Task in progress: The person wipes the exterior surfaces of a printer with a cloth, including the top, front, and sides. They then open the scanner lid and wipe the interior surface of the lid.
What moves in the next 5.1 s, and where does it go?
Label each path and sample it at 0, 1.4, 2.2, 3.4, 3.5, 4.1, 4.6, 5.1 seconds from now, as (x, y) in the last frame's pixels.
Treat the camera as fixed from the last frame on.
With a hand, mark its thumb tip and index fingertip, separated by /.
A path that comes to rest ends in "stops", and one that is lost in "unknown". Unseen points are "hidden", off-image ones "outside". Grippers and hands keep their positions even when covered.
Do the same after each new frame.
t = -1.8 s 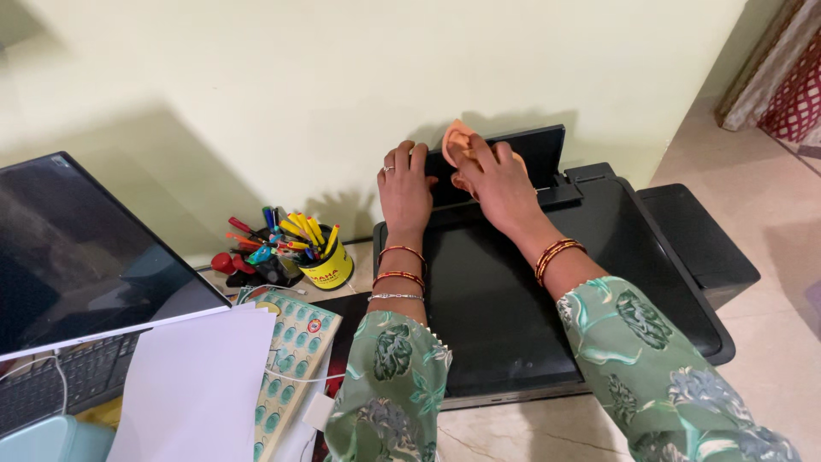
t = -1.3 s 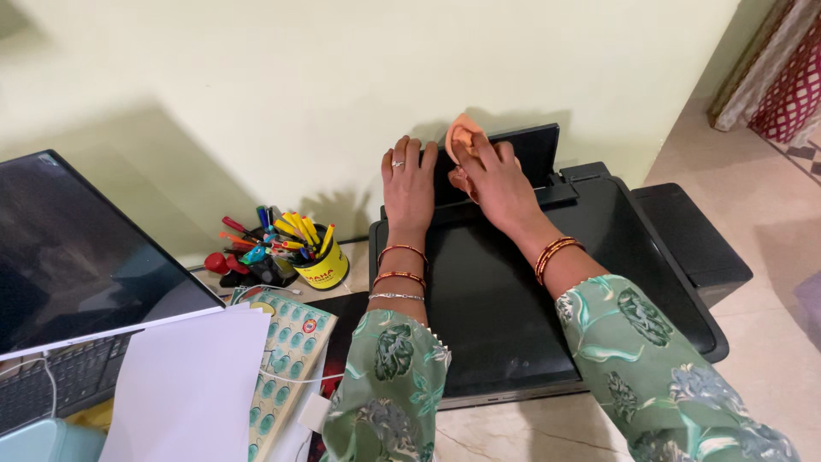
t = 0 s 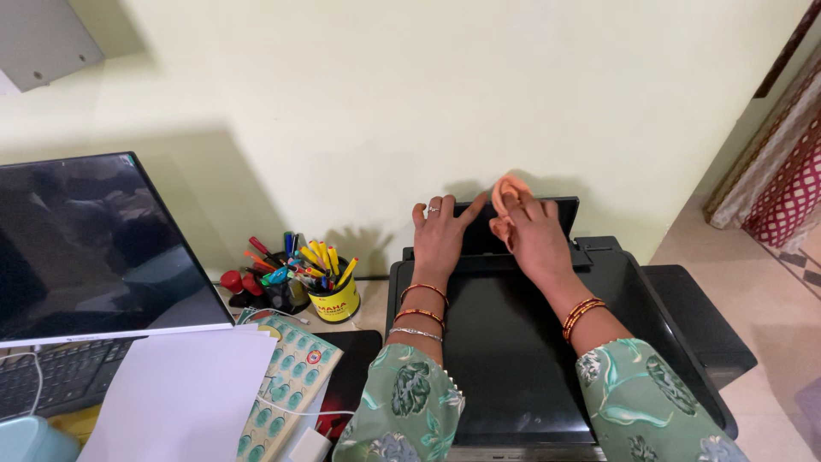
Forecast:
orange cloth: (507, 200) (544, 200) (501, 214) (540, 202) (551, 201) (512, 203) (565, 248) (550, 260)
right hand: (511, 230)/(506, 192) (536, 222)/(547, 187) (511, 242)/(509, 213) (539, 219)/(542, 192) (549, 217)/(554, 190) (517, 228)/(517, 200) (571, 218)/(576, 192) (548, 237)/(535, 203)

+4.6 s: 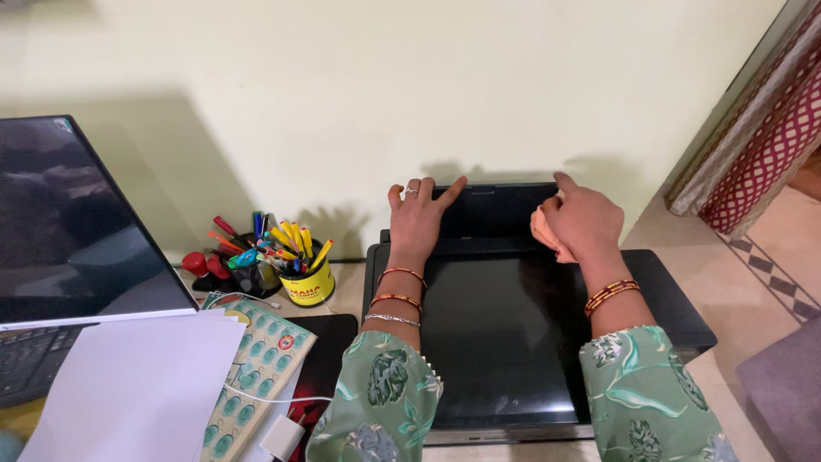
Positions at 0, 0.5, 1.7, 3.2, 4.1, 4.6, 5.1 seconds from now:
orange cloth: (545, 231) (531, 243) (576, 234) (433, 237) (530, 229) (445, 232) (473, 230)
black printer paper support: (485, 212) (479, 217) (480, 233) stops
left hand: (425, 204)/(463, 177) (430, 204)/(460, 183) (437, 228)/(444, 225) (406, 254)/(398, 237) (400, 248)/(395, 240) (401, 253)/(397, 245) (402, 252)/(400, 248)
right hand: (553, 201)/(558, 176) (530, 220)/(518, 186) (518, 230)/(519, 229) (422, 255)/(419, 247) (525, 247)/(520, 231) (436, 261)/(431, 240) (464, 243)/(463, 233)

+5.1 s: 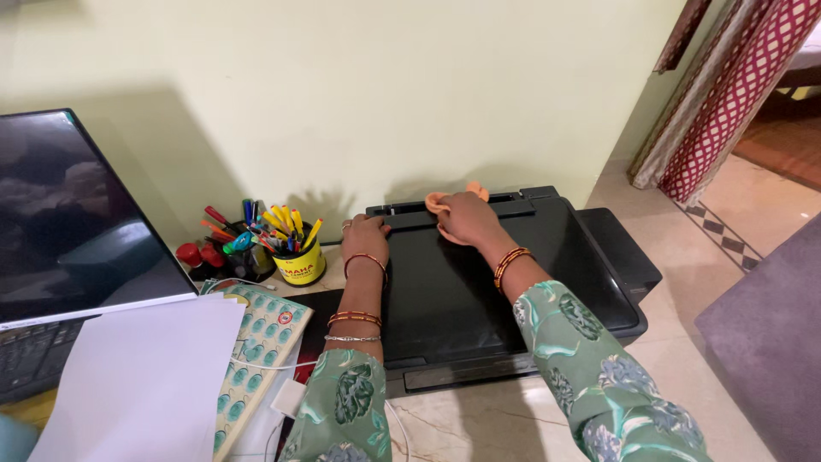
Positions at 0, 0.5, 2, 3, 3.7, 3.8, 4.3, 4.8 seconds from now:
orange cloth: (449, 201) (499, 207) (449, 213) (554, 195) (459, 202) (440, 200) (409, 205) (423, 215)
left hand: (386, 227)/(384, 224) (388, 228)/(385, 222) (388, 229)/(385, 226) (386, 229)/(381, 223) (387, 228)/(382, 226) (388, 232)/(373, 230) (373, 235)/(369, 240) (390, 234)/(364, 238)
right hand: (441, 214)/(440, 206) (499, 199)/(502, 201) (438, 202)/(443, 211) (517, 203)/(528, 205) (423, 215)/(433, 208) (408, 214)/(413, 207) (374, 213)/(368, 209) (409, 227)/(402, 212)

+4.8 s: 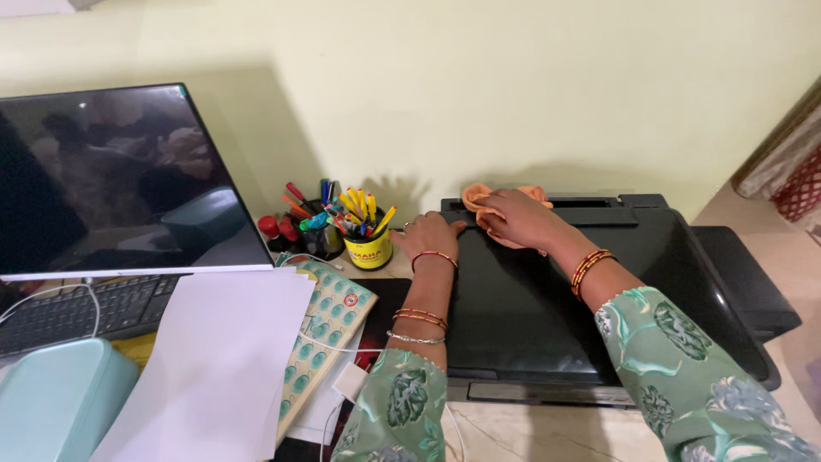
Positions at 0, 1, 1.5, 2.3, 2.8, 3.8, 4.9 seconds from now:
orange cloth: (498, 205) (564, 232) (593, 249) (604, 276) (604, 276) (473, 210) (539, 206)
narrow black printer feed flap: (557, 217) (557, 217) (547, 212) (548, 193) (548, 198) stops
left hand: (463, 224)/(435, 225) (518, 240)/(519, 213) (508, 227)/(515, 219) (500, 194)/(509, 182) (498, 196)/(495, 194) (541, 350)/(513, 294) (443, 331)/(424, 299)
right hand: (485, 218)/(478, 202) (569, 270)/(553, 244) (576, 273)/(569, 258) (586, 193)/(583, 181) (589, 187)/(591, 177) (471, 217)/(465, 208) (540, 215)/(538, 189)

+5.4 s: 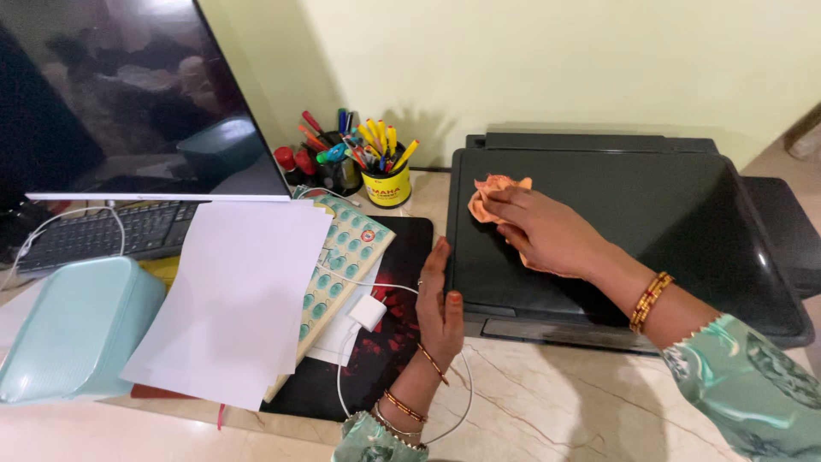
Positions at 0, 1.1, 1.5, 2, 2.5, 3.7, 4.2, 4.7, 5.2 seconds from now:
orange cloth: (495, 199) (475, 204) (474, 251) (492, 268) (611, 267) (543, 285) (691, 306) (547, 286) (644, 297)
left hand: (457, 290)/(443, 244) (456, 294)/(442, 244) (454, 296)/(442, 243) (458, 297)/(445, 244) (461, 295)/(445, 249) (465, 289)/(455, 251) stops
right hand: (502, 232)/(487, 206) (484, 236)/(468, 216) (486, 294)/(467, 269) (501, 325)/(482, 280) (600, 305)/(605, 265) (545, 338)/(535, 292) (677, 346)/(669, 302) (540, 343)/(539, 297) (636, 349)/(639, 304)

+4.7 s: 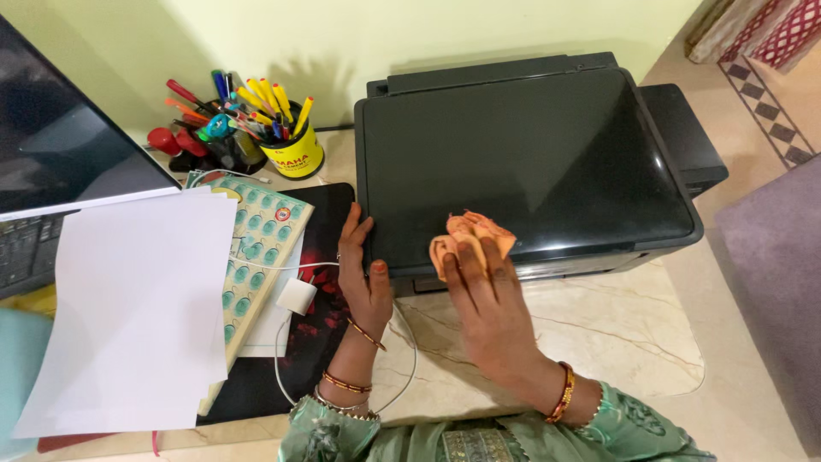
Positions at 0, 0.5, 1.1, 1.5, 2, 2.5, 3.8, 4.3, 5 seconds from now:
orange cloth: (471, 241) (565, 236) (666, 206) (635, 161) (586, 107) (506, 113) (420, 151) (428, 169) (392, 222)
left hand: (379, 258)/(369, 220) (378, 260)/(366, 221) (379, 259)/(369, 222) (381, 261)/(371, 223) (385, 257)/(372, 221) (395, 254)/(380, 221) (401, 263)/(385, 221) (401, 263)/(386, 221) (350, 282)/(338, 212)
right hand: (464, 300)/(456, 255) (551, 289)/(548, 246) (660, 217)/(654, 190) (616, 155)/(612, 128) (571, 91)/(565, 82) (437, 115)/(426, 94) (367, 143)/(369, 124) (424, 207)/(370, 137) (384, 269)/(362, 212)

